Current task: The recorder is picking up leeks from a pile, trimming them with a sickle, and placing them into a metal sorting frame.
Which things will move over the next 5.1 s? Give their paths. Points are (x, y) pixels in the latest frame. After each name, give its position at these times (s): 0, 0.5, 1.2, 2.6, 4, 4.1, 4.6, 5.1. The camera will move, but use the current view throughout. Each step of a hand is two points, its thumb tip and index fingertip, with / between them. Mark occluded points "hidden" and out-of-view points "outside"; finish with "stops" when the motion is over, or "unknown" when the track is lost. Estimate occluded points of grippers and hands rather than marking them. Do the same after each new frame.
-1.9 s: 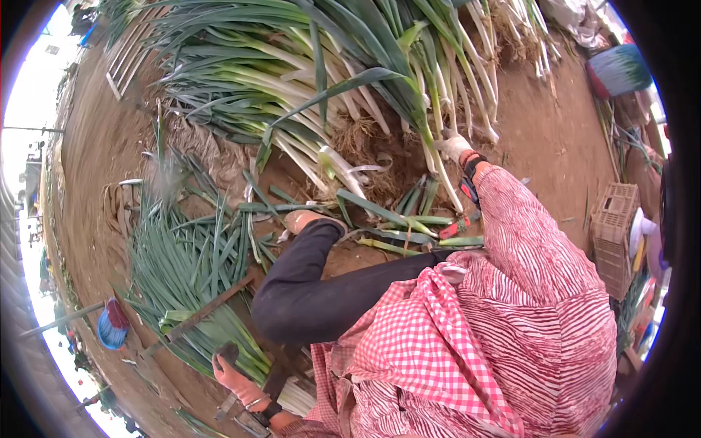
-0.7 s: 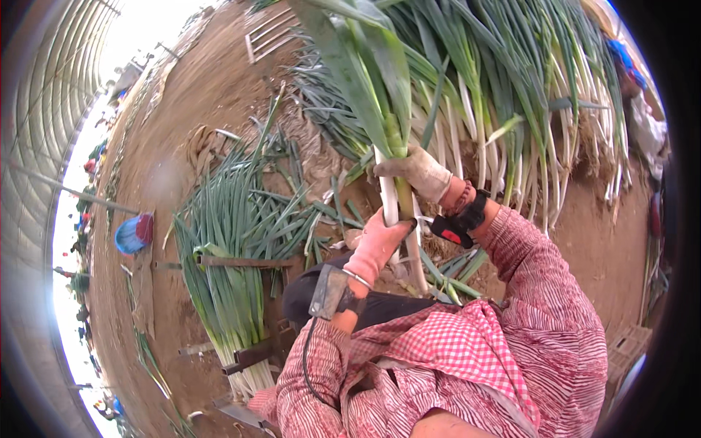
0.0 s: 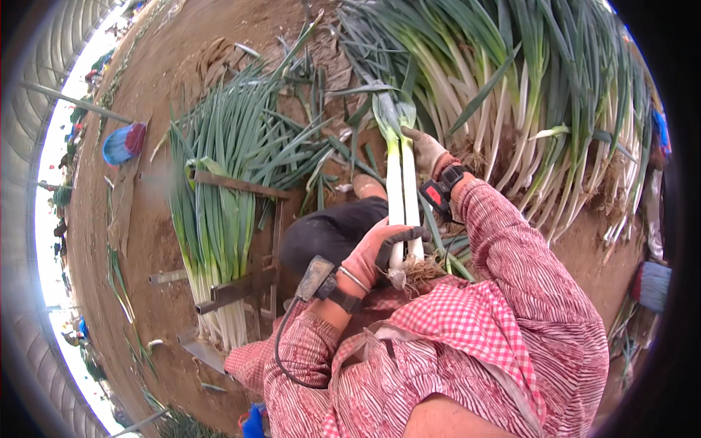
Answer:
pair of leeks: (399, 148) (331, 152) (298, 177) (136, 232) (189, 294) (190, 289) (188, 274) (188, 274)
outer leek leaf: hidden hidden (188, 205) (274, 292) stops
left hand: (408, 227)/(417, 222) (329, 297)/(331, 268) (205, 253)/(215, 236) (166, 327)/(143, 320) (213, 359)/(207, 354) (216, 352)/(206, 345) (229, 333)/(213, 330) (226, 327)/(212, 325)
right hand: (399, 124)/(390, 133) (338, 100)/(325, 105) (278, 121)/(258, 130) (120, 146)/(125, 146) (202, 272)/(191, 255) (201, 270)/(192, 253) (205, 283)/(197, 267) (186, 274)/(175, 261)

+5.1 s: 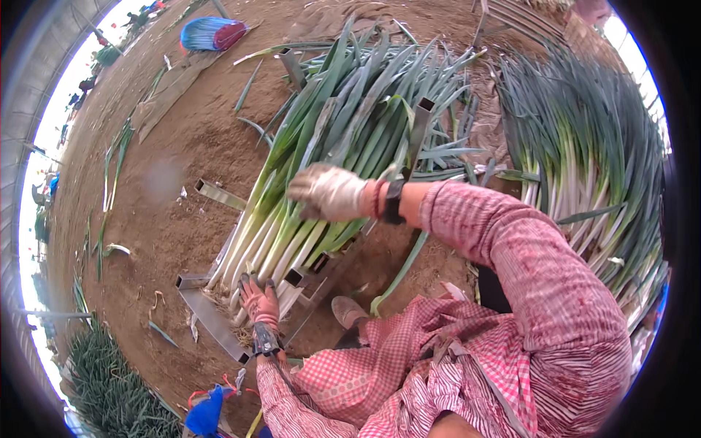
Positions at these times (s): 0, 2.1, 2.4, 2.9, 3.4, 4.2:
blue mesh bag with red drawstring: hidden (313, 417) (322, 399) (307, 402) (263, 353) (368, 106)
left hand: (263, 284)/(244, 275) (316, 437)/(316, 436) (349, 405)/(347, 415) (322, 393)/(319, 393) outside/(293, 425) (284, 230)/(268, 220)
right hand: (298, 213)/(289, 192) (449, 159)/(440, 168) (471, 155)/(465, 162) (450, 204)/(436, 205) (296, 395)/(234, 378) (371, 129)/(369, 122)

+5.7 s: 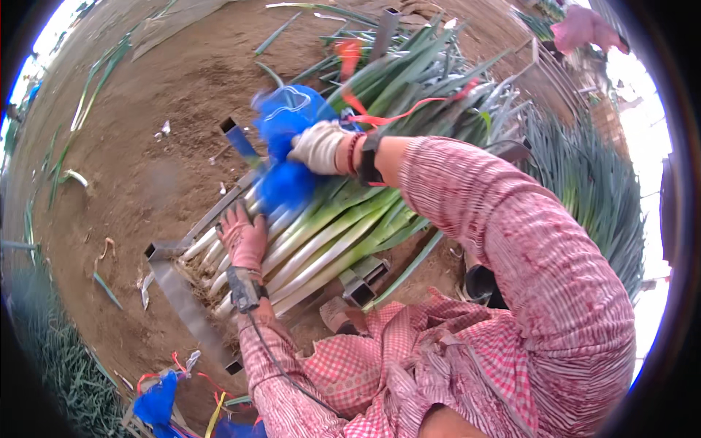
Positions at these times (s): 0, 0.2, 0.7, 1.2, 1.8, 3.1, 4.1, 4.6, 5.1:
blue mesh bag with red drawstring: (289, 142) (388, 62) (462, 104) (574, 127) (549, 315) hidden hidden (532, 360) hidden
bunch of three leeks: hidden hidden hidden hidden hidden (562, 277) (592, 262) (581, 257) (574, 241)
left hand: (253, 214)/(231, 201) (251, 214)/(229, 203) (249, 213)/(228, 202) (234, 214)/(216, 205) (321, 170)/(321, 163) (548, 253)/(544, 251) (557, 276)/(554, 271) (534, 289)/(533, 272) (517, 280)/(529, 257)
right hand: (308, 142)/(303, 137) (374, 67)/(386, 61) (436, 118)/(429, 113) (589, 140)/(588, 131) (546, 326)/(547, 322) (544, 289)/(548, 292) (581, 272)/(575, 266) (580, 259)/(572, 252) (571, 235)/(563, 231)

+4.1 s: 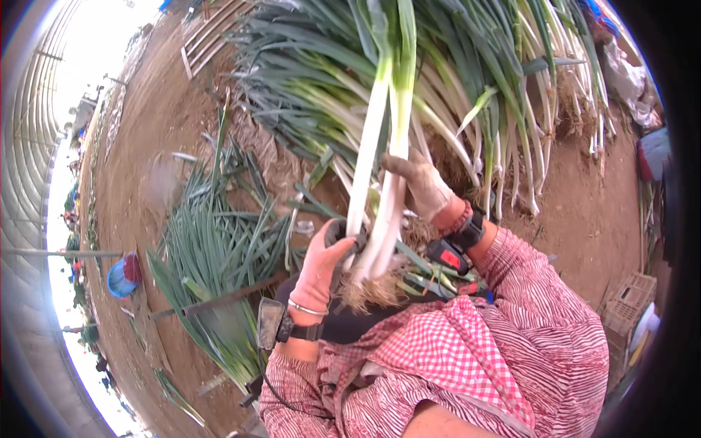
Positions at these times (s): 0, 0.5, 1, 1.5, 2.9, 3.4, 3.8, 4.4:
bunch of three leeks: (391, 99) (353, 150) (301, 189) (195, 314) (220, 354) (221, 364) (225, 361) (221, 358)
left hand: (349, 237)/(352, 221) (350, 278)/(336, 257) (308, 316)/(284, 297) (219, 380)/(208, 375) (264, 406)/(257, 404) (254, 408)/(250, 407) (265, 408)/(254, 406) (246, 381)/(239, 383)
right hand: (380, 160)/(376, 154) (344, 170)/(341, 166) (305, 172)/(304, 175) (178, 265)/(179, 259) (209, 350)/(199, 344) (212, 358)/(201, 352) stops

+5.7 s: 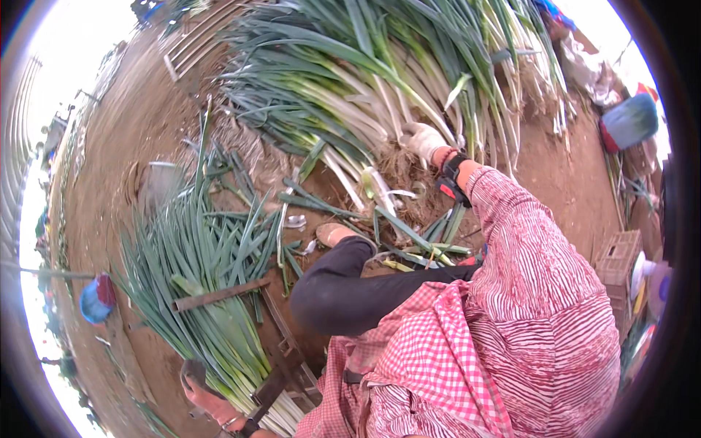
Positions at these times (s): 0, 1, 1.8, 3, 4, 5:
bunch of several leeks: hidden (384, 83) (324, 90) (304, 103) (339, 94) (316, 122)
left hand: (183, 371)/(184, 360) (359, 184)/(362, 182) (380, 175)/(360, 166) (351, 168)/(354, 169) (360, 168)/(368, 166) (359, 214)/(350, 200)
right hand: (396, 139)/(397, 132) (408, 114)/(413, 113) (346, 149)/(350, 126) (375, 107)/(382, 103) (419, 104)/(427, 93) (341, 182)/(347, 179)

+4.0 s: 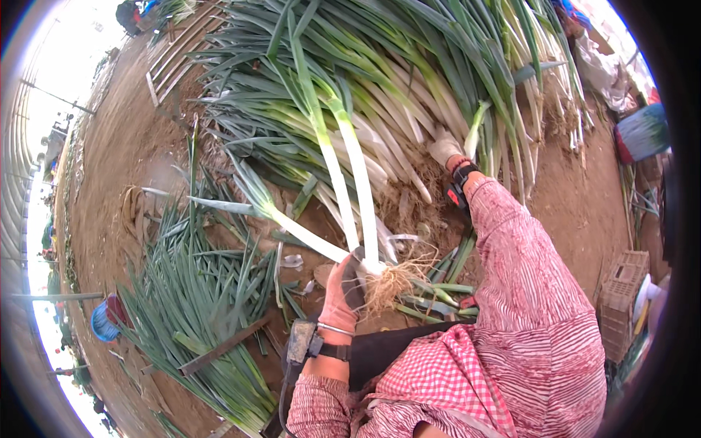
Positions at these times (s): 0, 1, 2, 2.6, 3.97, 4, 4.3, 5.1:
bunch of several leeks: (320, 159) (290, 222) (273, 336) (246, 364) (240, 414) (240, 410) (238, 412) (251, 435)
left hand: (347, 259)/(358, 251) (343, 323)/(335, 302) (321, 391)/(318, 373) (335, 427)/(305, 394) outside outside outside outside
right hand: (426, 141)/(435, 123) (323, 291)/(334, 270) (292, 327)/(299, 335) (252, 334)/(242, 356) (244, 431)/(242, 423) (245, 429)/(242, 421) outside (243, 423)/(238, 426)

